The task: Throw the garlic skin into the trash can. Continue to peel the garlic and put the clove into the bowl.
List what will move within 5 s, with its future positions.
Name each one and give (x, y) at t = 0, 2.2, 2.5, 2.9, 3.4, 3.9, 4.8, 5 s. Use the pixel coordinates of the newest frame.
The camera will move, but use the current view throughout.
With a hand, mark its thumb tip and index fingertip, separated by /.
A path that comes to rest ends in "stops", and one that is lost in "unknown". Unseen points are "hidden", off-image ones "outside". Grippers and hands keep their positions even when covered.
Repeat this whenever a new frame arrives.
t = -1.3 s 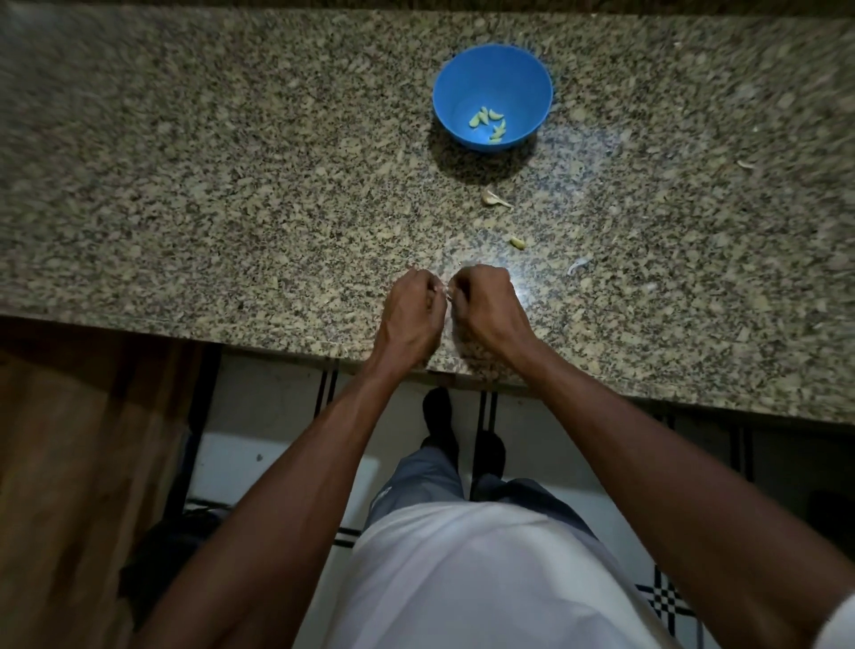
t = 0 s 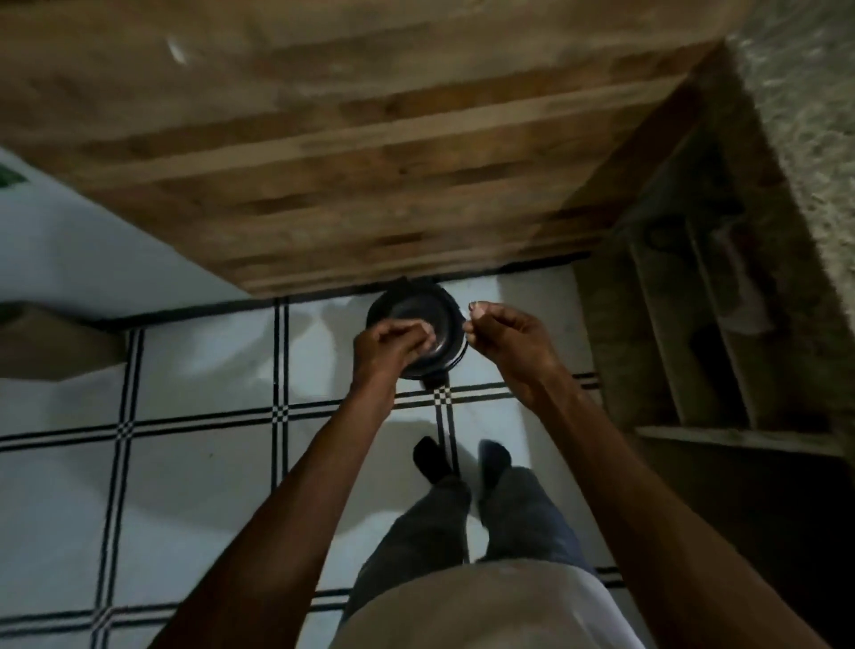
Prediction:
garlic skin scraps: (425, 332) (404, 317) hidden hidden hidden hidden hidden hidden
left hand: (427, 335)/(423, 329) (400, 311)/(408, 314) (432, 303)/(436, 304) (678, 319)/(681, 315) outside outside outside outside
right hand: (472, 315)/(467, 316) (405, 328)/(406, 322) (451, 302)/(458, 298) (731, 361)/(753, 349) outside outside outside outside

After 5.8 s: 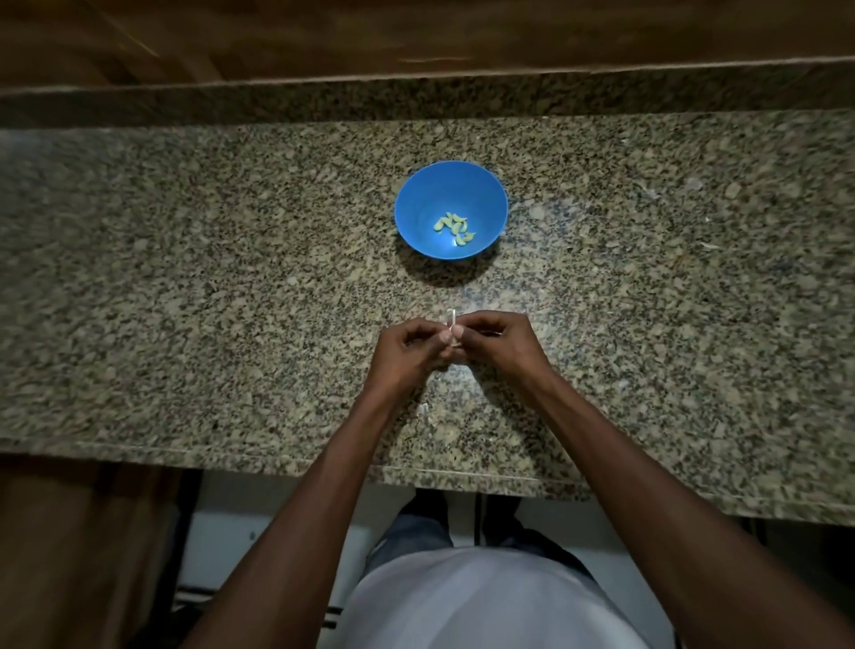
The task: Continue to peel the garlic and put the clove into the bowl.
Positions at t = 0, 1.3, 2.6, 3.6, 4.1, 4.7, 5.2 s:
garlic clove: (452, 333) (438, 342) (423, 337) (450, 391) (447, 370) hidden hidden
thin garlic stem: hidden hidden (443, 317) (449, 342) stops
left hand: (448, 335)/(449, 338) (443, 337)/(434, 346) (417, 337)/(419, 339) (455, 393)/(450, 384) (419, 367)/(421, 353) (413, 383)/(402, 350) (414, 384)/(401, 349)
right hand: (455, 332)/(454, 330) (444, 345)/(434, 334) (451, 332)/(448, 324) (450, 394)/(459, 391) (460, 373)/(448, 362) (450, 381)/(445, 396) (449, 384)/(443, 390)

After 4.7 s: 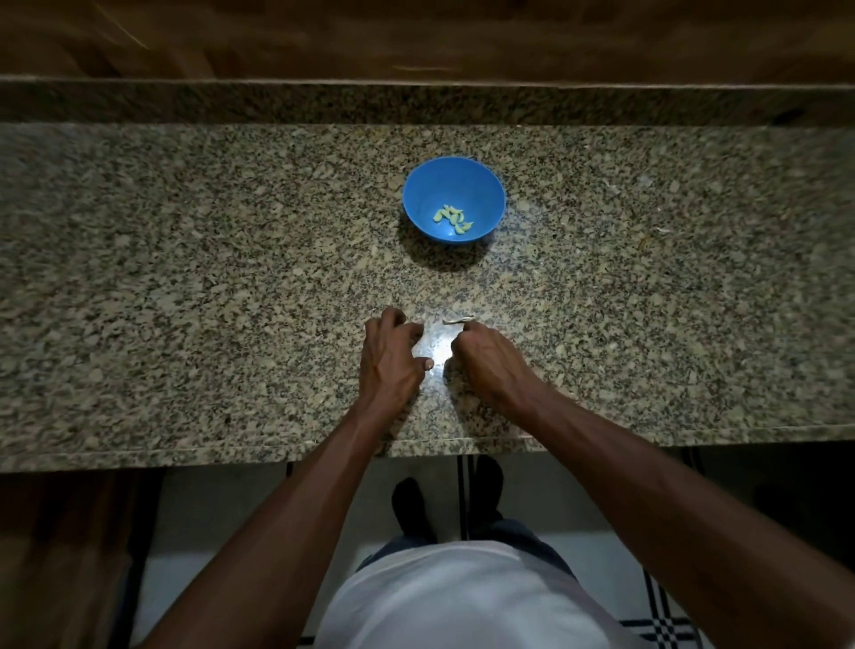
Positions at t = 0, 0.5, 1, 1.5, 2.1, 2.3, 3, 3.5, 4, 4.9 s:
left hand: (431, 358)/(416, 329) (432, 360)/(416, 329) (433, 359)/(416, 330) (432, 360)/(416, 329) (449, 335)/(449, 332) (458, 337)/(455, 334) (449, 342)/(453, 343) (433, 376)/(436, 366) (461, 350)/(453, 350) (451, 349)/(446, 350)
right hand: (469, 351)/(469, 362) (468, 354)/(463, 360) (474, 347)/(475, 361) (456, 338)/(452, 348) (456, 343)/(451, 333) (462, 342)/(460, 330) (463, 347)/(462, 341) (471, 340)/(468, 331) (467, 349)/(464, 341) (466, 352)/(460, 341)

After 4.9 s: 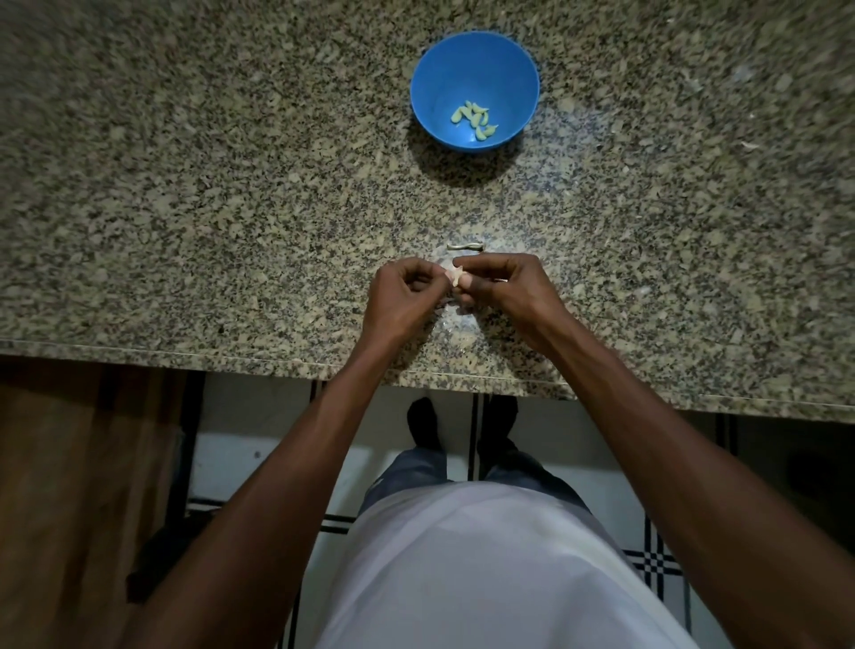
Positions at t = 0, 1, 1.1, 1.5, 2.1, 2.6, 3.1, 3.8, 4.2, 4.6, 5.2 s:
garlic clove: (456, 276) (459, 284) (460, 281) (459, 279) (456, 274) (455, 270) (452, 273) (462, 262) (464, 261) (466, 258) (460, 268)
left hand: (446, 278)/(442, 280) (455, 289)/(451, 280) (453, 287)/(451, 277) (455, 282)/(447, 272) (453, 277)/(446, 270) (455, 268)/(459, 273) (446, 273)/(448, 279) (454, 267)/(455, 265) (456, 256)/(462, 262) (462, 260)/(456, 253) (456, 269)/(451, 260)
right hand: (464, 284)/(460, 270) (467, 286)/(469, 280) (468, 284)/(470, 279) (461, 281)/(462, 281) (462, 272)/(462, 278) (465, 263)/(459, 261) (464, 271)/(458, 269) (477, 265)/(467, 254) (471, 261)/(469, 260) (471, 259)/(468, 252) (461, 267)/(462, 260)

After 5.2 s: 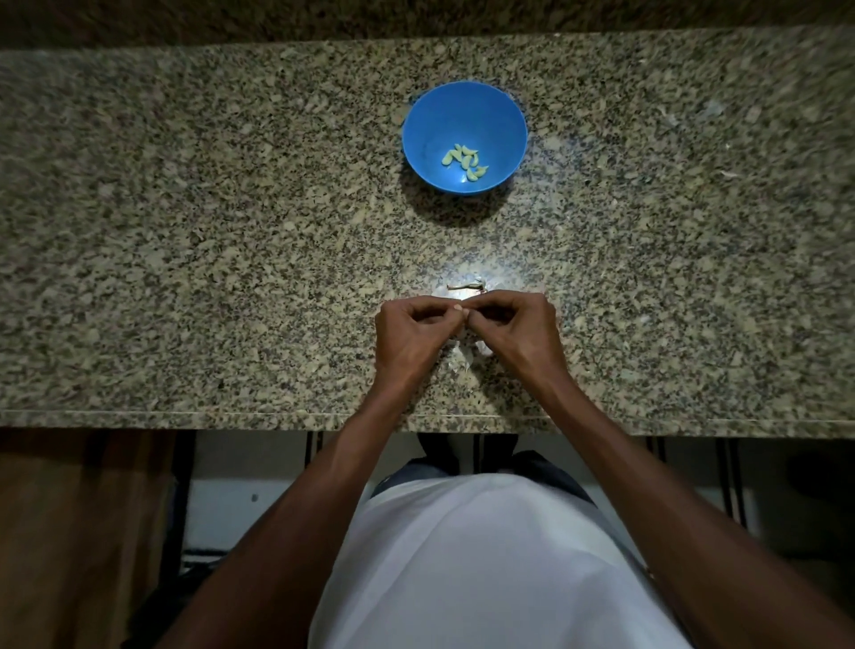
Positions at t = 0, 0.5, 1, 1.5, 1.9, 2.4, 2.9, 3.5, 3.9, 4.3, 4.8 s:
garlic clove: (464, 310) (460, 314) (459, 317) (467, 324) (459, 327) (457, 323) (464, 314) (499, 307) (521, 284) stops
thin garlic stem: (466, 285) (466, 285) (466, 285) (466, 285) (466, 285) (466, 285) (466, 285) (466, 285) (466, 285) (468, 285) (492, 299)
left hand: (460, 311)/(453, 302) (453, 314)/(449, 310) (448, 318)/(451, 320) (447, 325)/(441, 321) (457, 325)/(457, 321) (454, 318)/(456, 322) (448, 310)/(452, 316) (428, 321)/(436, 312) (406, 307)/(410, 294) (442, 334)/(445, 321) (427, 318)/(446, 297)
right hand: (465, 310)/(465, 302) (460, 317)/(460, 308) (463, 317)/(459, 311) (469, 330)/(469, 320) (459, 328)/(468, 311) (462, 325)/(459, 316) (467, 321)/(466, 317) (504, 308)/(503, 298) (536, 287)/(527, 286) (471, 293)/(465, 276) (505, 303)/(498, 300)

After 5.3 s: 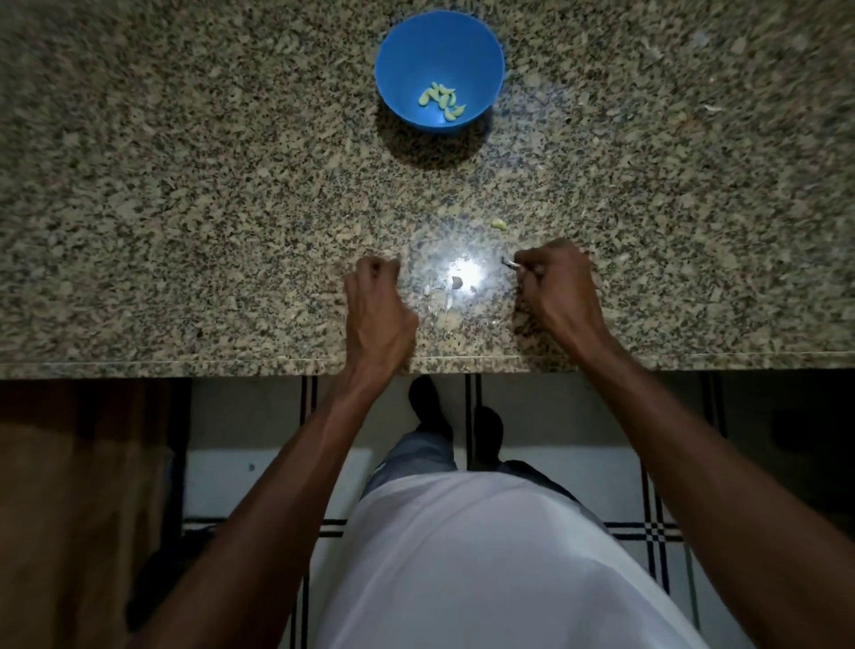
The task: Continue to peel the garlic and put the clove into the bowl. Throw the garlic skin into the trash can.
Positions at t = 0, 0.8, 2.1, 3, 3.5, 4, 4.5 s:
thin garlic stem: (512, 264) (498, 289) (463, 312) (467, 293) (371, 307) outside outside
papery garlic skins: (452, 288) (450, 301) (452, 315) (449, 291) (363, 309) (58, 573) outside
left hand: (386, 303)/(393, 261) (429, 323)/(442, 275) (444, 312)/(448, 306) (456, 298)/(444, 290) (363, 322)/(355, 316) (42, 619)/(39, 609) outside
right hand: (528, 267)/(520, 261) (518, 294)/(507, 294) (477, 311)/(479, 319) (463, 295)/(464, 299) (381, 317)/(371, 320) (24, 622)/(34, 612) outside

